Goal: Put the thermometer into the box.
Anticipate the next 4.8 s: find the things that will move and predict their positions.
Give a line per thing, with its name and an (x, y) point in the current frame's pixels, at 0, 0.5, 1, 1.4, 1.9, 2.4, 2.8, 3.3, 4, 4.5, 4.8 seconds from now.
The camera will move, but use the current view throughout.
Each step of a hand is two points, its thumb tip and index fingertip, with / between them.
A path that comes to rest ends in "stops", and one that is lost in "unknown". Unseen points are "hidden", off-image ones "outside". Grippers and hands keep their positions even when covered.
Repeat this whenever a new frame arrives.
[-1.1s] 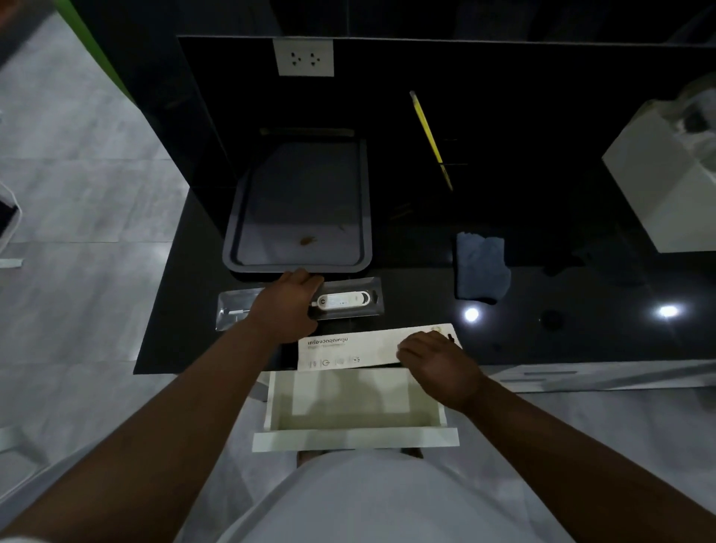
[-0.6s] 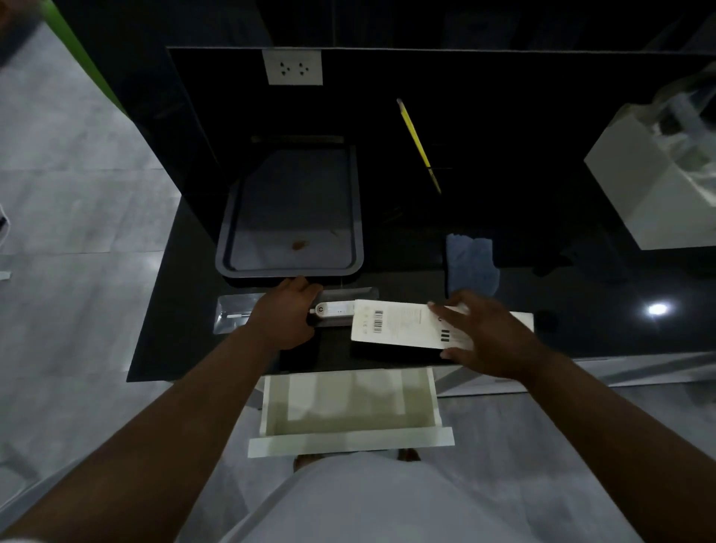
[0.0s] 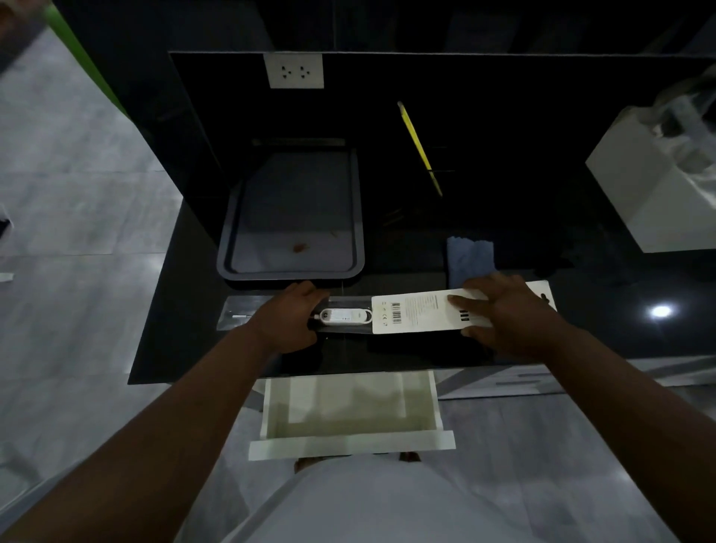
digital thermometer in clear plastic tray: (302, 313) (308, 312) (307, 309) (315, 310) (323, 309) (312, 308) hidden hidden (367, 317) (365, 323) (363, 315)
white cardboard thermometer package: (461, 309) (469, 313) (477, 312) (458, 310) (405, 312) (380, 310) (349, 311) (362, 309) (367, 316) (363, 323) (361, 316)
left hand: (310, 335)/(326, 300) (317, 335)/(335, 297) (314, 331)/(332, 289) (323, 333)/(340, 290) (343, 332)/(354, 285) (335, 332)/(346, 286) (350, 336)/(361, 292) (335, 336)/(344, 284) (338, 340)/(343, 294) (326, 347)/(332, 299) (328, 343)/(330, 292)
right hand: (471, 340)/(457, 298) (477, 345)/(464, 301) (483, 345)/(470, 301) (465, 342)/(454, 299) (407, 335)/(402, 280) (428, 335)/(422, 278) (390, 337)/(383, 278) (412, 332)/(399, 286) (414, 316)/(404, 304) (402, 314)/(398, 301) (402, 340)/(390, 284)

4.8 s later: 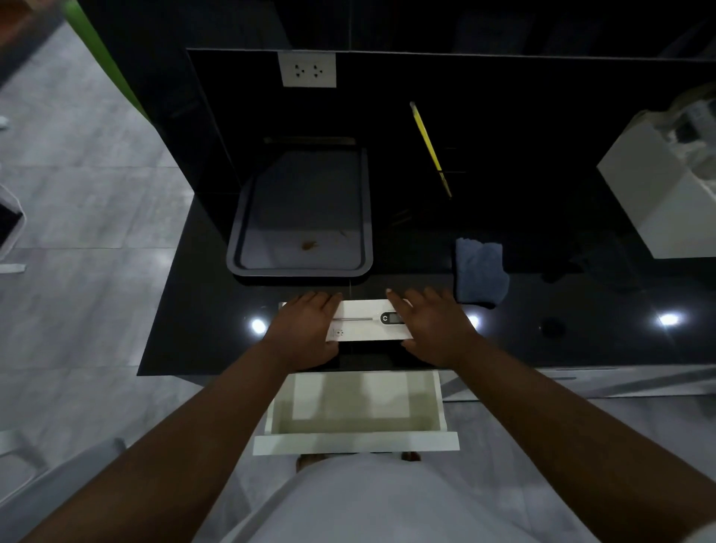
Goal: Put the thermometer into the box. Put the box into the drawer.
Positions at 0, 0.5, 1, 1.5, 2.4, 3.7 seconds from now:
digital thermometer in clear plastic tray: (367, 319) (370, 318) (379, 386) (382, 313) (355, 394) (348, 399)
white cardboard thermometer package: (365, 320) (369, 320) (376, 390) (377, 316) (350, 396) (345, 398)
left hand: (332, 347)/(334, 296) (342, 340)/(339, 295) (343, 422)/(343, 372) (347, 333)/(347, 289) (334, 401)/(326, 388) (247, 409)/(272, 427)
right hand: (405, 344)/(394, 289) (408, 344)/(399, 300) (419, 422)/(412, 370) (410, 341)/(402, 300) (379, 393)/(378, 384) (447, 401)/(420, 424)

